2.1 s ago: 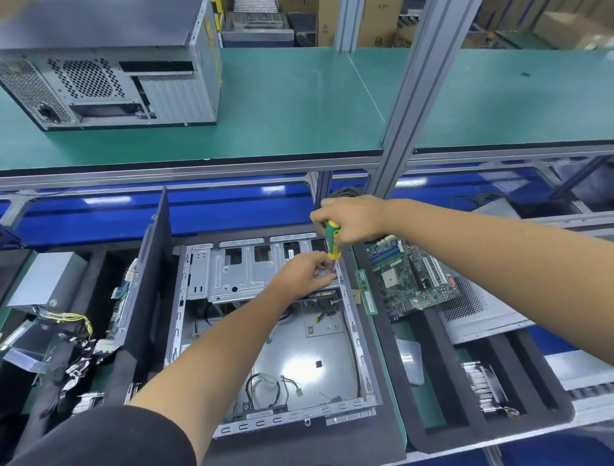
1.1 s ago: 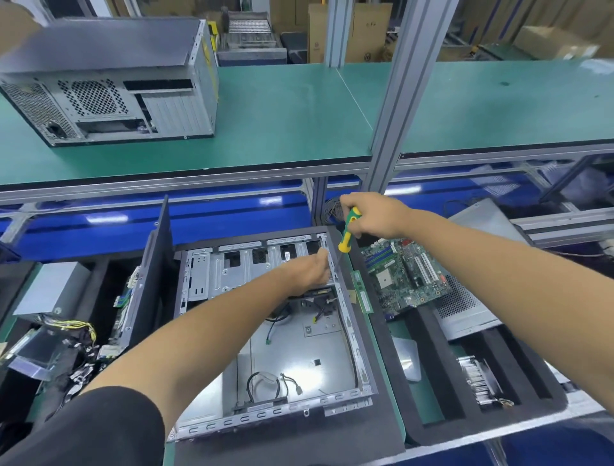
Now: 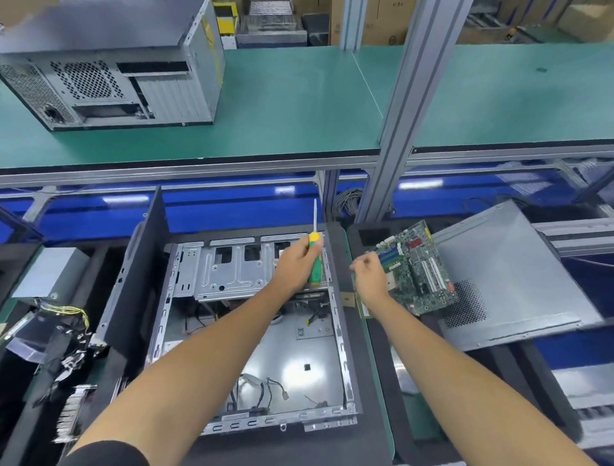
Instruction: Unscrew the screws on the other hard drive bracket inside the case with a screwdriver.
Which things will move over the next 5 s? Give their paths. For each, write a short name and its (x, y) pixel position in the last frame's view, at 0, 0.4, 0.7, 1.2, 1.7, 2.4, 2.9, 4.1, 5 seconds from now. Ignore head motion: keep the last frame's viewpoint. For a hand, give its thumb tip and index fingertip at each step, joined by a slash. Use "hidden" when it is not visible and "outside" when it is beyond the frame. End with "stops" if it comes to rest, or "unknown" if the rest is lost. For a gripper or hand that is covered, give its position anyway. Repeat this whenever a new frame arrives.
green and yellow screwdriver: (316, 249) (319, 251) (319, 251) (320, 251) (320, 252) (321, 253) (321, 254) (321, 208) (320, 215)
left hand: (320, 241)/(316, 256) (329, 248)/(312, 259) (329, 250)/(312, 260) (330, 249)/(314, 260) (330, 250)/(312, 260) (329, 251)/(313, 261) (330, 250)/(315, 262) (302, 253)/(297, 256) (317, 249)/(316, 249)
right hand: (359, 263)/(355, 266) (354, 254)/(354, 254) (345, 245)/(347, 234) (347, 254)/(349, 256) (353, 263)/(352, 261) (376, 278)/(385, 282) (391, 285)/(393, 290) (322, 190)/(331, 191) (311, 195)/(325, 199)

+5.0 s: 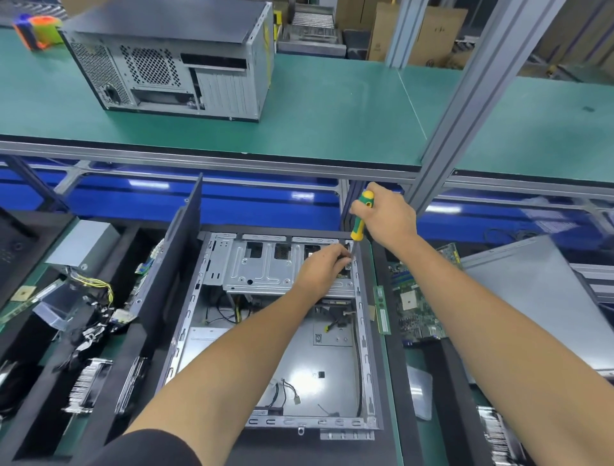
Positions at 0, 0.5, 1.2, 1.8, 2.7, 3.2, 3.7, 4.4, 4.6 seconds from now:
green and yellow screwdriver: (360, 224) (355, 226) (348, 237) (247, 236) (122, 227) (68, 228) (69, 225) (79, 223) (75, 219)
left hand: (348, 257)/(346, 257) (345, 260)/(343, 260) (326, 267)/(326, 265) (260, 265)/(256, 261) (149, 258)/(145, 257) (124, 254)/(120, 255) (121, 254)/(117, 253) stops
right hand: (354, 203)/(367, 208) (349, 210)/(361, 212) (365, 234)/(356, 222) (250, 224)/(248, 224) (124, 223)/(119, 220) (52, 203)/(52, 207) (49, 208)/(62, 204) (72, 202)/(77, 205) (77, 215)/(70, 212)

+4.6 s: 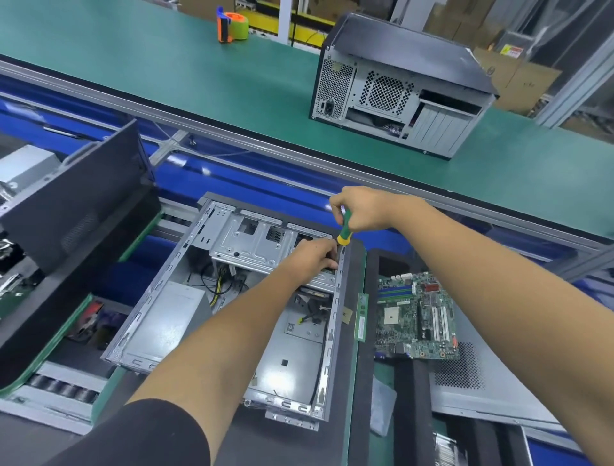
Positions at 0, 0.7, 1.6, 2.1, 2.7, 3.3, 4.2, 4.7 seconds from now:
right hand: (347, 227)/(344, 223) (346, 211)/(342, 209) (348, 216)/(345, 214) (355, 219)/(348, 218) (360, 225)/(353, 226) (340, 208)/(347, 212) (353, 218)/(347, 223) (352, 226)/(344, 225)

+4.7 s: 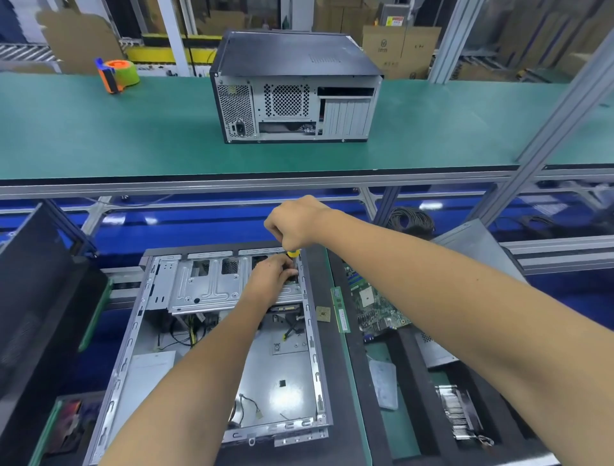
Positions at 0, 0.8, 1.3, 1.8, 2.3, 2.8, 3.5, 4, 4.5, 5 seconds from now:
green and yellow screwdriver: (293, 253) (308, 250) (309, 255) (307, 256) (307, 255) (307, 255) (303, 255) stops
left hand: (294, 269)/(289, 270) (294, 267)/(292, 269) (289, 269)/(287, 266) (281, 267)/(280, 257) (286, 272)/(285, 261) (268, 246)/(268, 255) (252, 260)/(250, 263) (254, 272)/(250, 271) (249, 266)/(247, 271) (245, 274)/(245, 271)
right hand: (294, 236)/(286, 239) (315, 238)/(308, 236) (316, 242)/(308, 241) (311, 244)/(304, 241) (312, 240)/(304, 239) (309, 239)/(304, 238) (305, 241)/(301, 240) (307, 241)/(301, 239) (301, 240)/(293, 240) (302, 240)/(294, 241)

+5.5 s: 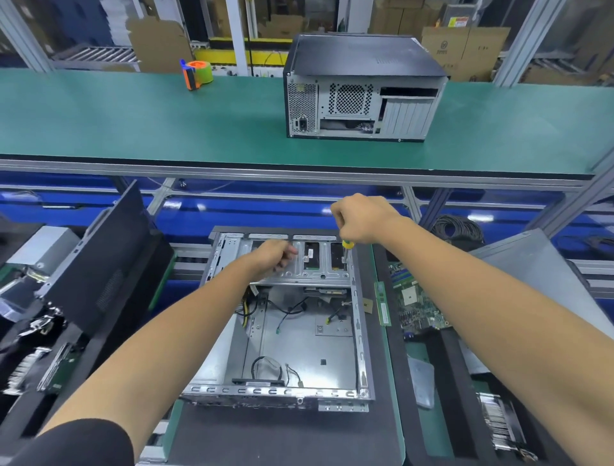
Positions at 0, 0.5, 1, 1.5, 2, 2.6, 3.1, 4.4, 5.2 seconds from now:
green and yellow screwdriver: (348, 244) (342, 265) (337, 306) (333, 320) (332, 320) (330, 319) (328, 320) (310, 218) (305, 221)
left hand: (287, 251)/(293, 256) (300, 281)/(308, 285) (311, 323)/(319, 329) (336, 404)/(336, 415) (330, 429)/(333, 419) (325, 428)/(336, 413) (318, 434)/(317, 431) (304, 247)/(305, 243) (305, 251)/(304, 248)
right hand: (352, 231)/(346, 229) (354, 269)/(352, 265) (346, 316)/(344, 308) (341, 324)/(345, 321) (338, 323)/(343, 322) (337, 322)/(342, 320) (336, 323)/(339, 320) (307, 203)/(320, 203) (299, 203)/(309, 203)

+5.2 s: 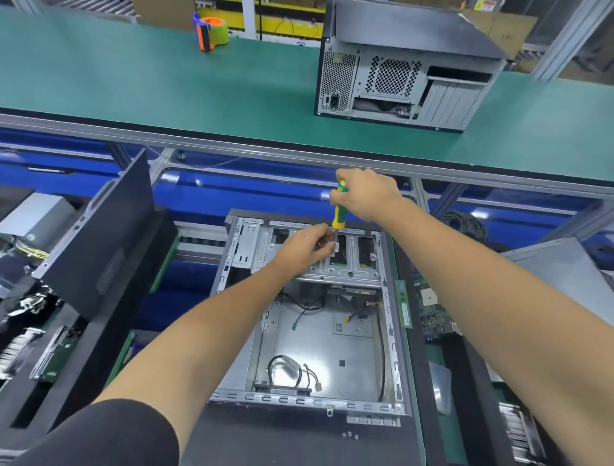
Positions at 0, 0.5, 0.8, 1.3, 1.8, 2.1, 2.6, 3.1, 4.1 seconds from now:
green and yellow screwdriver: (340, 213) (329, 222) (332, 222) (341, 223) stops
right hand: (334, 193)/(346, 194) (330, 223)/(320, 217) (322, 196)/(333, 204) (349, 223)/(336, 219) (329, 196)/(349, 207) (352, 213)/(342, 220) (346, 211)/(336, 219) (347, 213)/(335, 218) (335, 209)/(340, 206)

